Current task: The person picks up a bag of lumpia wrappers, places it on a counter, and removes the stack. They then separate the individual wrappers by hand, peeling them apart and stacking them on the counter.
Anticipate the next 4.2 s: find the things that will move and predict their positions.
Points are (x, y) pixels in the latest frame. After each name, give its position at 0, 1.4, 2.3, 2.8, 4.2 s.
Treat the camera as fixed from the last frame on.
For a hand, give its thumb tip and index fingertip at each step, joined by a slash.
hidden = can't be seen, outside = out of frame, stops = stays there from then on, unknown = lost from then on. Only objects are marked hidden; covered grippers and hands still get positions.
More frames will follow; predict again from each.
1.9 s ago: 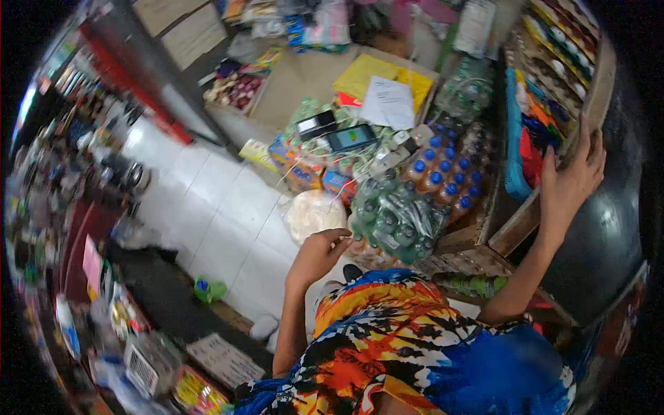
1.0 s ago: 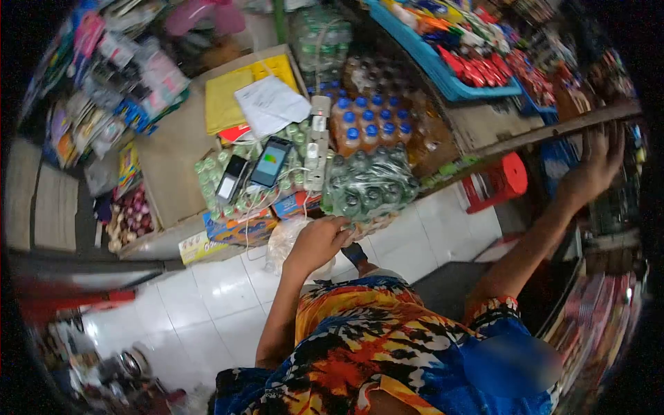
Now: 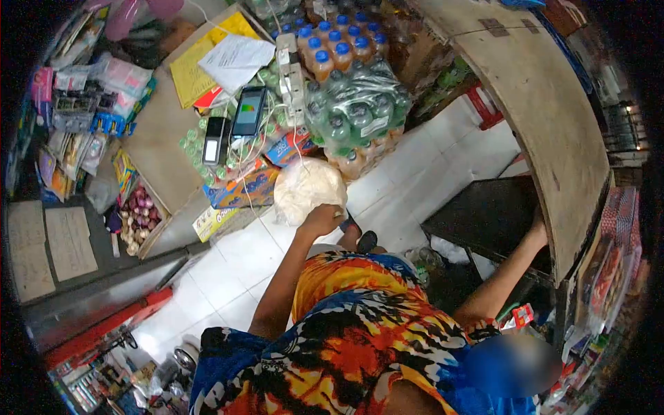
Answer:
round stack of white lumpia wrappers: (309, 190) (320, 222) (548, 231) (578, 192) (587, 133)
clear outer plastic bag: (308, 192) (322, 225) (533, 218) (548, 183) (573, 145)
hinged wooden counter flap: (550, 124) (556, 79) stops
left hand: (344, 216)/(341, 213) (297, 221)/(294, 216) (509, 205)/(518, 155) (584, 133)/(585, 120) (586, 140)/(599, 154)
right hand: (567, 214)/(566, 196) (335, 225)/(344, 220) (527, 317)/(545, 292) (568, 248)/(567, 237) (607, 207)/(599, 224)

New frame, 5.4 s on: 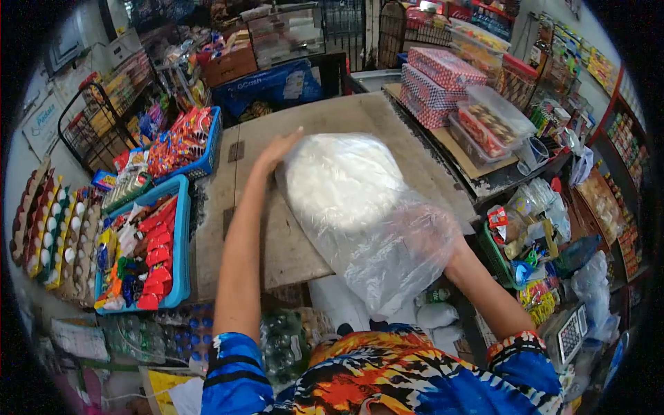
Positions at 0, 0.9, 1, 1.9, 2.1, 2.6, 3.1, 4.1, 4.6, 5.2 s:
round stack of white lumpia wrappers: (343, 181) (324, 173) (326, 166) (361, 215) (368, 225) (471, 239) (422, 213) (415, 211) (407, 217) (403, 215)
clear outer plastic bag: (363, 213) (344, 191) (345, 185) (280, 127) (268, 118) (292, 178) (292, 182) (271, 173) stops
clear inner plastic bag: hidden hidden hidden hidden (369, 225) (466, 227) (417, 208) (416, 206) (414, 209) (427, 230)
left hand: (302, 130)/(293, 140) (281, 99)/(279, 107) (286, 87)/(282, 94) unknown
right hand: (420, 211)/(404, 209) (368, 209)/(365, 177) (380, 177)/(361, 168) unknown

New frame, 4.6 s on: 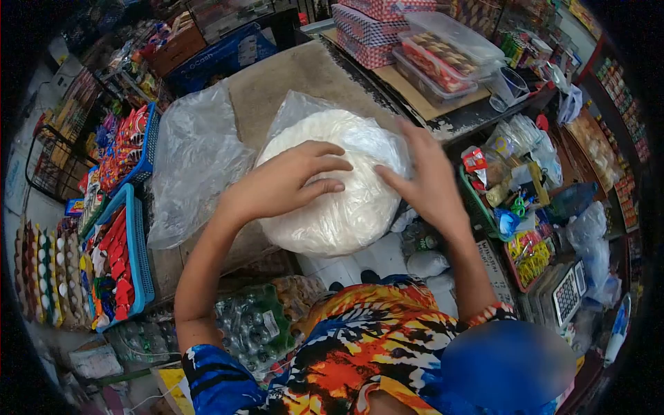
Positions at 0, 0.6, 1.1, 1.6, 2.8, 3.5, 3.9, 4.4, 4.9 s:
round stack of white lumpia wrappers: (330, 184) (330, 180) (324, 177) (336, 183) (336, 183) (347, 199) (339, 195) (344, 199) (398, 197)
clear inner plastic bag: (332, 174) (366, 192) (341, 177) (376, 194) (404, 209) (395, 214) (368, 204) (364, 209) (410, 211)
left hand: (337, 194)/(347, 169) (363, 198)/(367, 161) (399, 213)/(402, 202) (457, 232)/(459, 220) (479, 216)/(472, 221) (552, 264)/(548, 261) (270, 215)/(258, 211) (260, 198)/(260, 203) (294, 157)/(297, 163)
right hand: (394, 161)/(406, 134) (487, 236)/(495, 236) (429, 238)/(445, 214) (509, 234)/(507, 232) (466, 244)/(447, 238) (407, 219)/(397, 204) (407, 213)/(409, 198) (406, 200)/(390, 193) (451, 220)/(435, 205)

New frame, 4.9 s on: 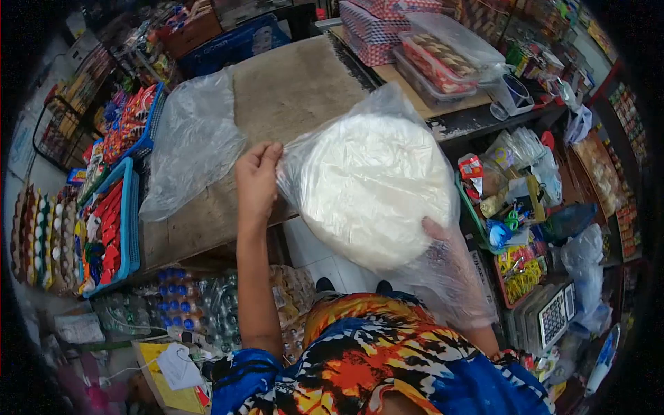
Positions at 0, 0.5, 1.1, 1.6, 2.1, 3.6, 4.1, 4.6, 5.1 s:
round stack of white lumpia wrappers: (376, 191) (417, 238) (435, 244) (398, 255) (398, 234) (409, 273) (431, 279) (447, 272) (452, 275)
clear inner plastic bag: (386, 205) (417, 233) (424, 270) (406, 265) (396, 234) (409, 272) (435, 271) (459, 273) (464, 275)
left hand: (278, 143)/(281, 149) (407, 141)/(434, 165) (472, 246)/(441, 215) (427, 214)/(432, 204) (370, 173)/(378, 199) (357, 263)/(382, 268) (485, 216)/(489, 215) (418, 245)/(418, 216) (407, 228)/(405, 219)
right hand: (427, 219)/(415, 204) (404, 231)/(394, 215) (447, 238)/(438, 225) (428, 241)/(421, 228) (432, 234)/(433, 226) (447, 244)/(442, 231) (448, 252)/(444, 237) (441, 262)/(437, 247) (439, 266)/(436, 250)

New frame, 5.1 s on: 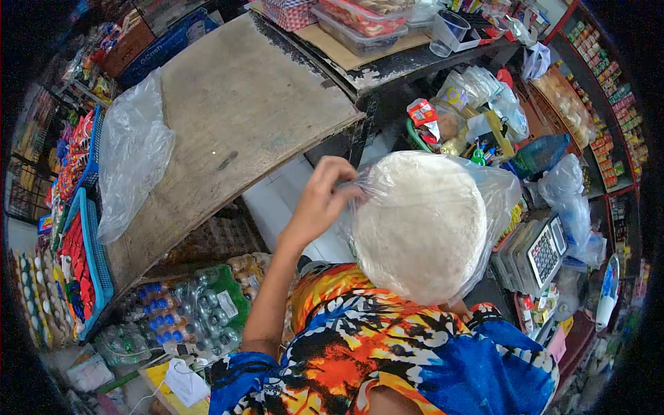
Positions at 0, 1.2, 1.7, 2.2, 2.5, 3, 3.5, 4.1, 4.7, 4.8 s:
round stack of white lumpia wrappers: (419, 226) (378, 220) (375, 221) (402, 188) (409, 194) (418, 200) (399, 205) (400, 200) (494, 210) (494, 218)
clear inner plastic bag: (431, 224) (382, 218) (378, 221) (365, 190) (377, 195) (341, 202) (336, 208) (295, 225) (351, 209) (361, 196)
left hand: (350, 184)/(346, 175) (329, 162)/(334, 163) (310, 166)/(314, 170) (263, 190)/(283, 190) (327, 199)/(327, 203) (286, 220)/(285, 224) (321, 214)/(315, 195) (220, 282)/(217, 267) (291, 239)/(361, 148) (338, 189)/(418, 122)
right hand: (403, 220)/(397, 203) (411, 228)/(411, 206) (395, 235)/(399, 225) (443, 217)/(431, 204) (449, 219)/(435, 207) (456, 224)/(439, 211) (441, 222)/(423, 211) (439, 218)/(422, 209) (514, 235)/(506, 222) (514, 244)/(506, 231)

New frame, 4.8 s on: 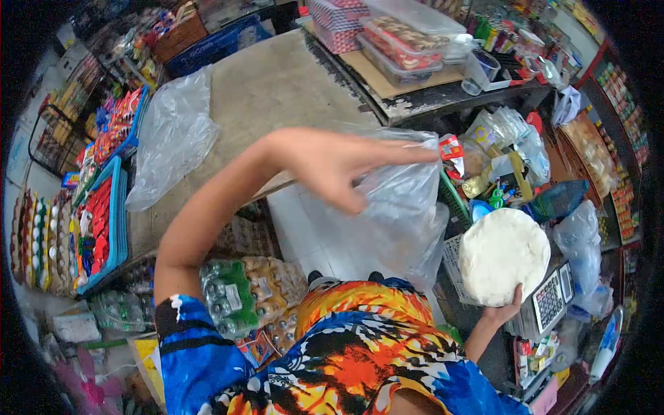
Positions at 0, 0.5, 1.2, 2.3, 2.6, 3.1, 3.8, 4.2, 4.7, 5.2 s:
round stack of white lumpia wrappers: (504, 257) (506, 267) (436, 153) (296, 92) (255, 44) (278, 129) stops
clear inner plastic bag: (379, 213) (416, 134) (301, 117) (287, 186) (288, 146) (294, 196) stops
green leaf piece: hidden hidden hidden hidden hidden (340, 111) (343, 128) (345, 138) (345, 147) (345, 144)
left hand: (358, 198)/(434, 150) (283, 95)/(357, 47) (256, 109)/(263, 75) (216, 142)/(208, 126) (217, 141)/(218, 126) (226, 148)/(216, 125) (217, 134)/(223, 125) (331, 141)/(328, 131) (333, 140)/(332, 135) (333, 142)/(336, 134)
right hand: (519, 284)/(514, 271) (518, 299)/(514, 284) (522, 159)/(495, 142) (332, 57)/(322, 53) (282, 84)/(271, 38) (291, 158)/(271, 143) (337, 140)/(326, 129) (364, 155)/(361, 146) (362, 164)/(359, 157) (361, 162)/(360, 154)

